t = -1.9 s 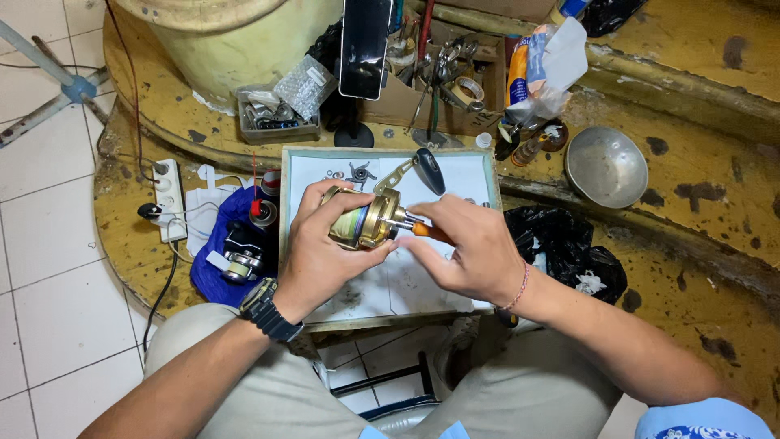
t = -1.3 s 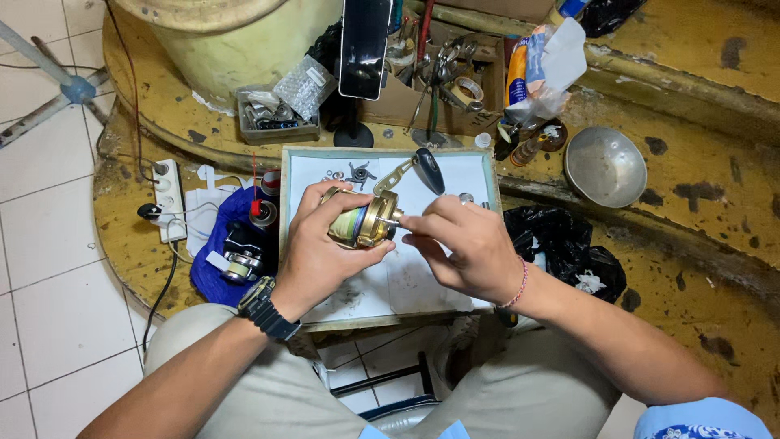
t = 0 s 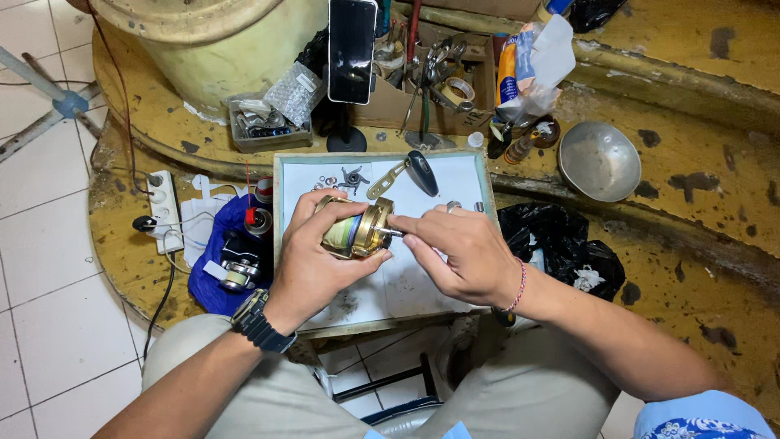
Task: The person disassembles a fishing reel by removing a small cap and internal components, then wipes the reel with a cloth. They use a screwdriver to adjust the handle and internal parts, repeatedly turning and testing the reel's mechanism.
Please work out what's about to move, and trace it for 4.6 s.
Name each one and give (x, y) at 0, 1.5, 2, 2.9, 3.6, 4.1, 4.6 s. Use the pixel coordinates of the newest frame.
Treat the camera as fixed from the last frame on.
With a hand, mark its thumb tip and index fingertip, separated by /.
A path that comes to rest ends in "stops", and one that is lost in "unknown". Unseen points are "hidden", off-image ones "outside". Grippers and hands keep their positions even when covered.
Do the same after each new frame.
gold fishing reel: (356, 229) (354, 228) (355, 228) (348, 221) (319, 185) (317, 185) (342, 206)
orange-handled screwdriver: (403, 235) (402, 233) (403, 235) hidden (354, 231) (351, 234) (399, 177)
left hand: (384, 254)/(364, 203) (381, 253)/(362, 203) (383, 254)/(363, 205) (371, 246)/(353, 198) (344, 201)/(312, 163) (341, 203)/(309, 162) (354, 228)/(306, 176)
right hand: (411, 235)/(392, 229) (410, 236)/(389, 226) (410, 236)/(387, 224) (420, 237)/(386, 230) (359, 243)/(343, 226) (351, 249)/(341, 229) (394, 185)/(387, 186)

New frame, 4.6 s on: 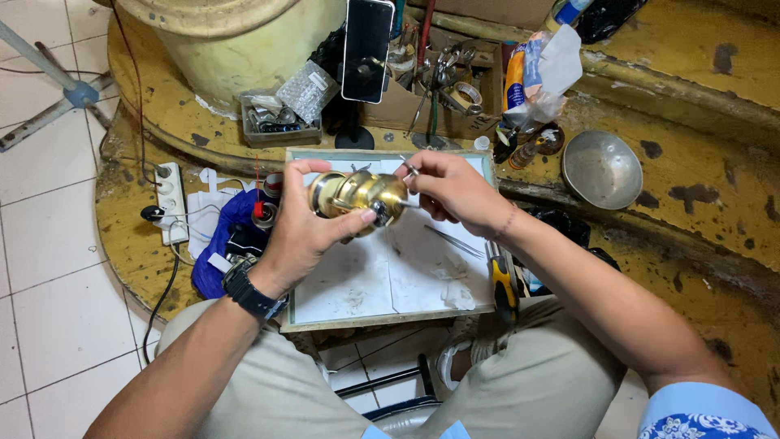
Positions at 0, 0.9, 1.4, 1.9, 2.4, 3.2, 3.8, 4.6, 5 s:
orange-handled screwdriver: (414, 173) (420, 209) (413, 207) (429, 216) (422, 218) (424, 215) (426, 214) (425, 213) (418, 210)
left hand: (371, 219)/(325, 168) (390, 221)/(341, 157) (387, 219)/(320, 160) (397, 230)/(329, 156) (398, 231)/(330, 151) (400, 235)/(349, 158) (402, 233)/(343, 159) stops
right hand: (410, 181)/(402, 182) (398, 215)/(394, 203) (415, 209)/(399, 186) (419, 217)/(408, 200) (419, 219)/(405, 205) (418, 217)/(409, 211) (420, 213)/(417, 221) (403, 212)/(417, 205) (412, 214)/(411, 209)

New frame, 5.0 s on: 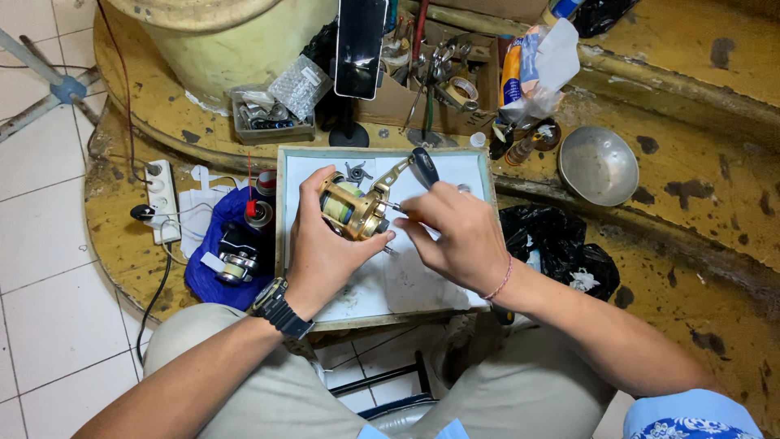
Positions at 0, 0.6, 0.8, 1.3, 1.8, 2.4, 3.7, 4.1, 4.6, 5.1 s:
gold fishing reel: (355, 211) (358, 210) (356, 209) (352, 206) (354, 206) (354, 205) (354, 205) (355, 204) (354, 204) (322, 183)
left hand: (394, 234)/(330, 162) (397, 234)/(337, 162) (397, 231)/(333, 161) (400, 229)/(329, 162) (395, 232)/(329, 159) (394, 232)/(327, 157) (388, 235)/(328, 159) (386, 233)/(330, 159) (385, 234)/(328, 159) (366, 204)/(288, 139)
right hand: (406, 217)/(405, 213) (420, 211)/(409, 224) (411, 210)/(405, 212) (400, 219)/(402, 201) (418, 207)/(395, 207) (405, 221)/(401, 205) (408, 223)/(394, 207) (409, 221)/(389, 209) (413, 224)/(392, 206) (410, 225)/(395, 196)

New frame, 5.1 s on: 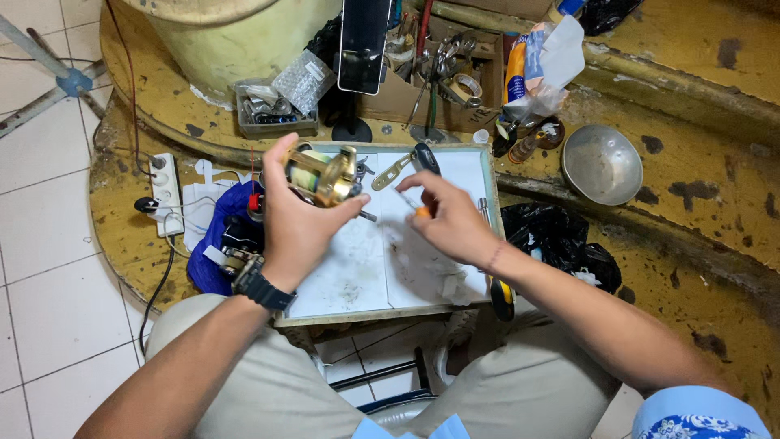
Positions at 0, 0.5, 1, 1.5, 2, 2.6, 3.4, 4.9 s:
gold fishing reel: (322, 176) (321, 168) (320, 169) (327, 178) (342, 192) (348, 194) (361, 196) (356, 194)
orange-handled screwdriver: (422, 212) (359, 215) (356, 218) (375, 200) (407, 196) (398, 216) stops
left hand: (366, 197)/(289, 132) (361, 188)/(291, 136) (355, 189)/(287, 136) (359, 195)/(300, 140) (374, 214)/(312, 147) (384, 216)/(327, 149) (388, 219)/(335, 156) (391, 218)/(330, 161)
right hand: (409, 220)/(395, 190) (362, 229)/(357, 219) (359, 232)/(356, 222) (375, 203)/(366, 198) (399, 203)/(389, 181) (397, 217)/(392, 217) (397, 210)/(398, 242) (403, 211)/(400, 212)

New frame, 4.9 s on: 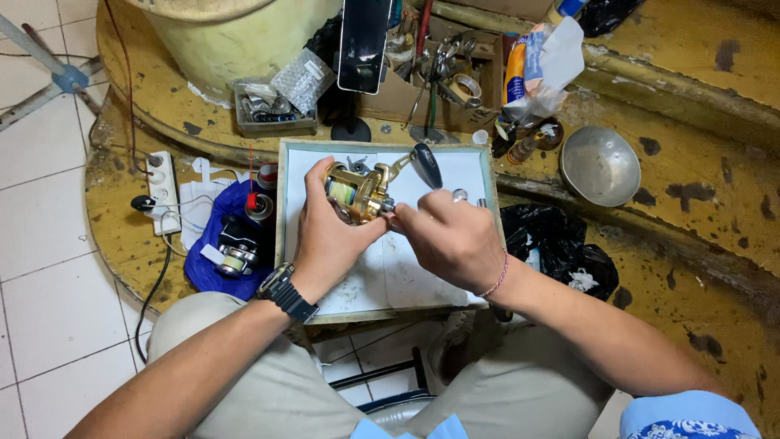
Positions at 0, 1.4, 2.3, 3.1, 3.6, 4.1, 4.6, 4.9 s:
orange-handled screwdriver: (396, 212) (413, 210) (403, 212) (405, 210) (413, 213) (419, 213) (405, 208) (404, 210)
left hand: (393, 219)/(332, 161) (399, 217)/(333, 160) (391, 225)/(339, 157) (390, 222)/(347, 160) stops
right hand: (405, 212)/(403, 213) (406, 209)/(410, 221) (409, 209)/(409, 217) (410, 206)/(415, 226) (412, 208)/(419, 224) (406, 215)/(412, 212) (410, 214)/(401, 212) (409, 214)/(395, 208)

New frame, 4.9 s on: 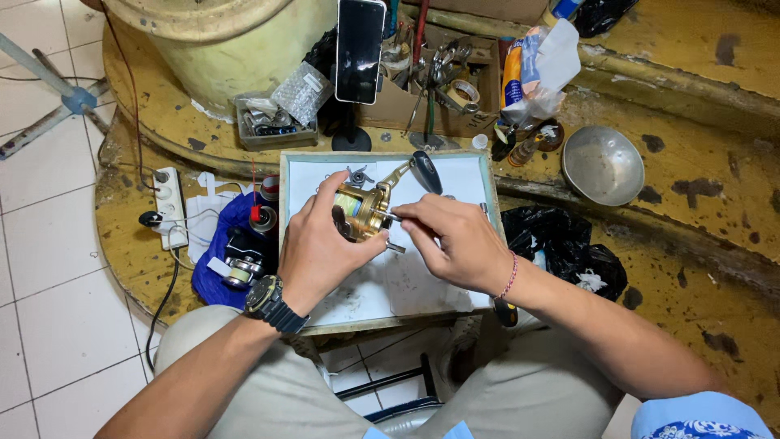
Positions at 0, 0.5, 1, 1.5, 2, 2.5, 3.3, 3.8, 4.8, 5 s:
left hand: (385, 233)/(346, 169) (387, 234)/(348, 171) (388, 235)/(350, 170) (382, 237)/(350, 173) (389, 240)/(350, 180) (388, 238)/(351, 182) (384, 242)/(350, 185) (381, 235)/(346, 171) stops

